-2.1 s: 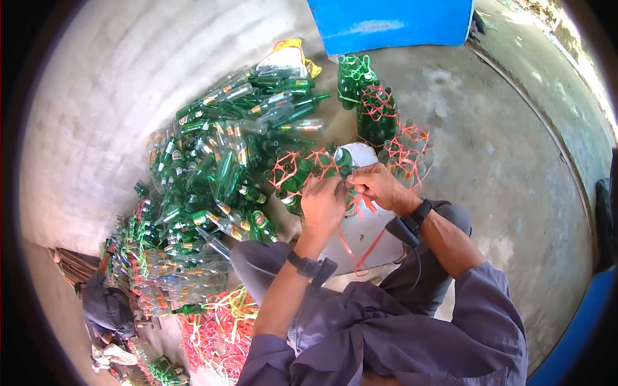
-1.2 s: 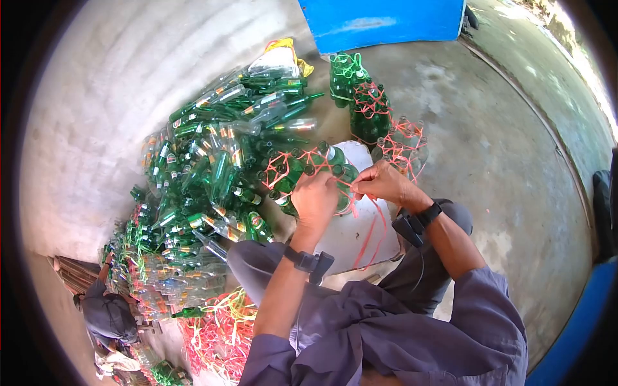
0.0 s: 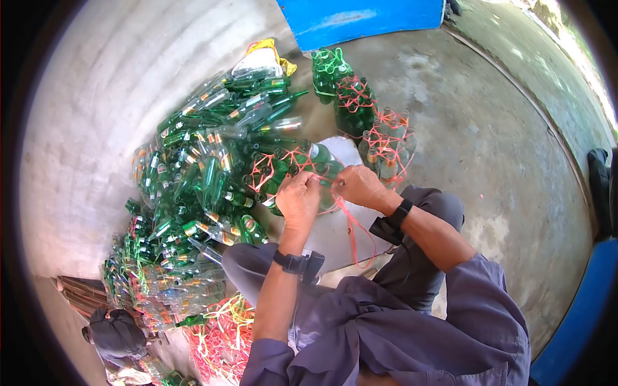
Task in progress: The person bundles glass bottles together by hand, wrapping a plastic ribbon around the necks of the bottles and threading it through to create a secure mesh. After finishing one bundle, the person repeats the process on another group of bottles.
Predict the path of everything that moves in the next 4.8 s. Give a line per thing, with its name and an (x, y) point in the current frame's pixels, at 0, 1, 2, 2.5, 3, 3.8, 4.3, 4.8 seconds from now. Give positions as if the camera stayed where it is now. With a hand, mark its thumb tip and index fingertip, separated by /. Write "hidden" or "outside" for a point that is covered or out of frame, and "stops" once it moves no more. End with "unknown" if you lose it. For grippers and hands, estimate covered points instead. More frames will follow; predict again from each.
red plastic ribbon: (335, 191) (334, 184) (334, 174) (334, 170) (341, 169) (337, 190) (342, 179) (341, 181)
left hand: (313, 178)/(312, 178) (318, 179)/(316, 180) (320, 179)/(316, 178) (322, 178)/(316, 178) (322, 183)/(318, 179) (320, 184)/(316, 179) stops
right hand: (336, 187)/(342, 185) (330, 170)/(335, 181) (322, 138)/(327, 150) (335, 142)/(340, 153) (344, 152)/(345, 163) (338, 184)/(345, 182) (352, 173)/(362, 174) (350, 177)/(358, 176)

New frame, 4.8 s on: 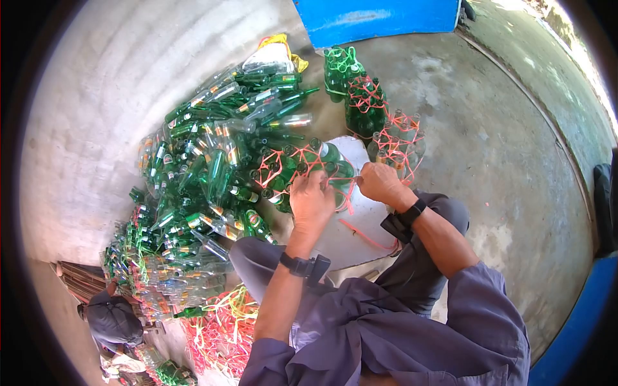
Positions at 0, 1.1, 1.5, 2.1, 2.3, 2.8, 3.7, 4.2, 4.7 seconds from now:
red plastic ribbon: (350, 182) (347, 185) (345, 184) (333, 174) (329, 170) (326, 170) (328, 166) (329, 173) (331, 166)
left hand: (328, 189)/(323, 177) (330, 182)/(325, 178) (327, 179)/(325, 178) (312, 170)/(309, 169) (313, 169)/(310, 167) (319, 169)/(319, 166) (308, 172)/(308, 169) (323, 185)/(319, 178) (324, 187)/(321, 179)
right hand: (359, 179)/(367, 178) (343, 177)/(350, 190) (344, 178)/(349, 194) (338, 182)/(341, 190) (338, 178)/(338, 183) (331, 170)/(329, 174) (336, 164)/(340, 177) (335, 171)/(347, 176) (336, 161)/(338, 170)

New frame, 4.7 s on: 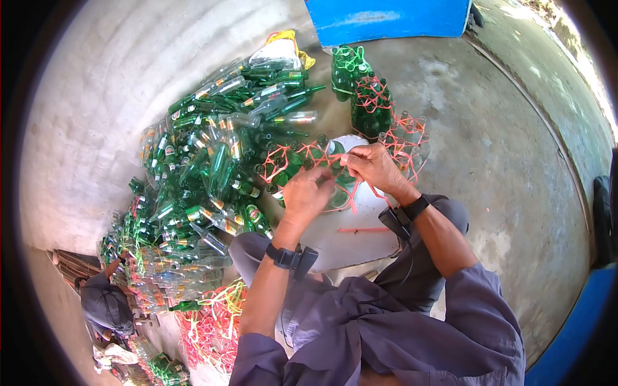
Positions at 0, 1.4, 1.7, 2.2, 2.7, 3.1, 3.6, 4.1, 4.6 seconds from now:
red plastic ribbon: (338, 164) (330, 171) (330, 170) (329, 169) (325, 174) (324, 174) (330, 164) (350, 154) (341, 158)
left hand: (330, 184)/(328, 176) (313, 167)/(315, 165) (312, 164)/(315, 164) (312, 164)/(314, 164) (306, 167)/(308, 167) (302, 169)/(304, 169) (305, 166)/(304, 163) (311, 180)/(315, 174) (314, 178)/(314, 176)
right hand: (345, 158)/(345, 168) (338, 178)/(336, 184) (338, 178)/(343, 190) (339, 182)/(343, 189) (336, 181)/(337, 190) (340, 179)/(345, 181) (340, 166)/(341, 173) (371, 135)/(365, 142) (349, 153)/(353, 162)

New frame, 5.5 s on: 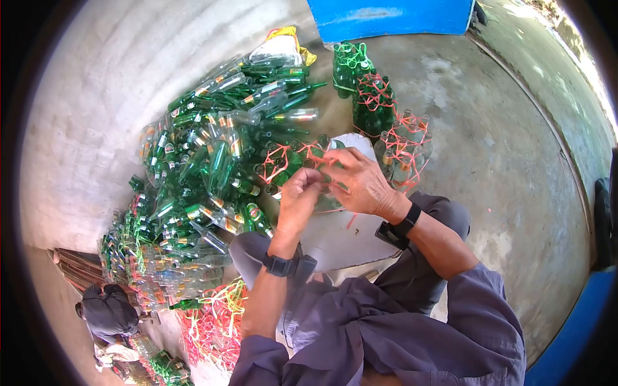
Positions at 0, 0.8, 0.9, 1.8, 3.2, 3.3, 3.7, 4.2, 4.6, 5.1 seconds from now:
red plastic ribbon: (324, 172) (325, 187) (326, 188) (342, 206) (327, 199) (330, 200) (328, 198) (334, 202) (332, 200) (330, 185)
left hand: (320, 184)/(322, 179) (328, 203)/(329, 197) (328, 204)/(329, 197) (325, 208)/(326, 204) (347, 255)/(351, 246) (323, 245)/(325, 234) (321, 201)/(309, 164) (325, 195)/(307, 161) stops
right hand: (335, 186)/(328, 171) (342, 196)/(343, 190) (342, 202)/(341, 192) (352, 244)/(349, 220) (330, 205)/(329, 212) (330, 202)/(329, 205) (331, 208)/(330, 205) (338, 214)/(335, 206) (340, 211)/(334, 204) (324, 171)/(332, 172)

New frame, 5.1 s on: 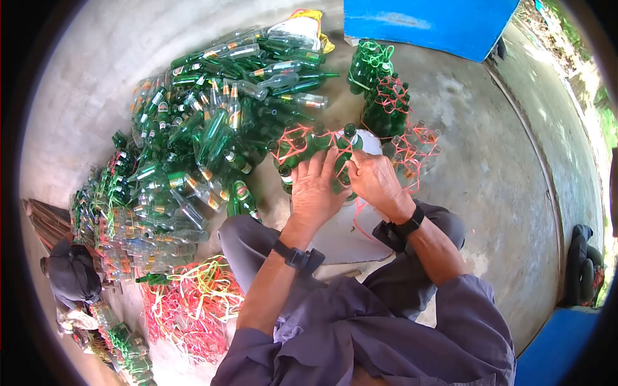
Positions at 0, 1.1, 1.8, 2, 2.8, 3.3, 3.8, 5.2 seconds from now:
red plastic ribbon: (353, 179) (362, 178) (354, 176) (354, 179) (357, 178) (342, 170) (343, 167) (367, 184)
left hand: (345, 190)/(335, 148) (348, 363)/(367, 325) (355, 164)/(347, 172) (363, 168)/(352, 178) (363, 170)/(352, 167) (320, 160)/(324, 156) (319, 149)/(324, 142) (361, 186)/(347, 146)
right hand: (350, 162)/(358, 165) (362, 175)/(366, 180) (352, 181)/(355, 181) (346, 176)/(352, 182) (352, 177)/(360, 192) (355, 176)/(358, 189) (356, 176)/(355, 185) (371, 182)/(374, 190)

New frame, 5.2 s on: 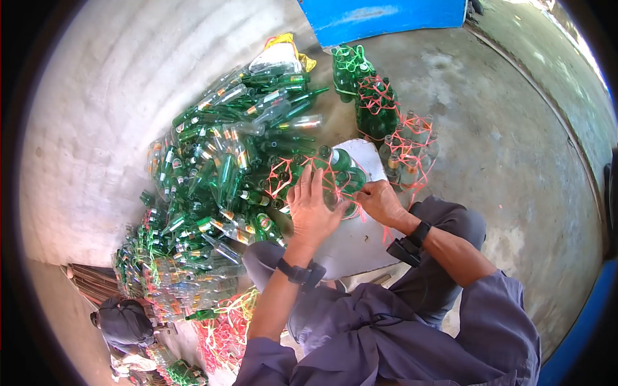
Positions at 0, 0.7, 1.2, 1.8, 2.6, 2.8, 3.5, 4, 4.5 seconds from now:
bundle of green glass bottles: (317, 185) (317, 185) (317, 185) (317, 185) (317, 185) (317, 185) (313, 189) (310, 193) (308, 196)
red plastic ribbon: (355, 197) (363, 195) (360, 200) (354, 214) (366, 206) (361, 206) (361, 214) (350, 234) (350, 242)
left hand: (345, 202)/(320, 169) (340, 201)/(322, 182) (340, 202)/(330, 193) (332, 212)/(325, 206) (356, 217)/(359, 209) (359, 217)/(362, 209) (359, 214)/(360, 212) (344, 234)/(343, 232) (347, 242)/(346, 240)
right hand: (357, 194)/(365, 201) (367, 191)/(379, 193) (367, 194)/(376, 199) (360, 214)/(366, 217) (377, 195)/(373, 199) (365, 204)/(370, 183) (357, 198)/(362, 180) (338, 224)/(352, 212) (346, 225)/(351, 221)

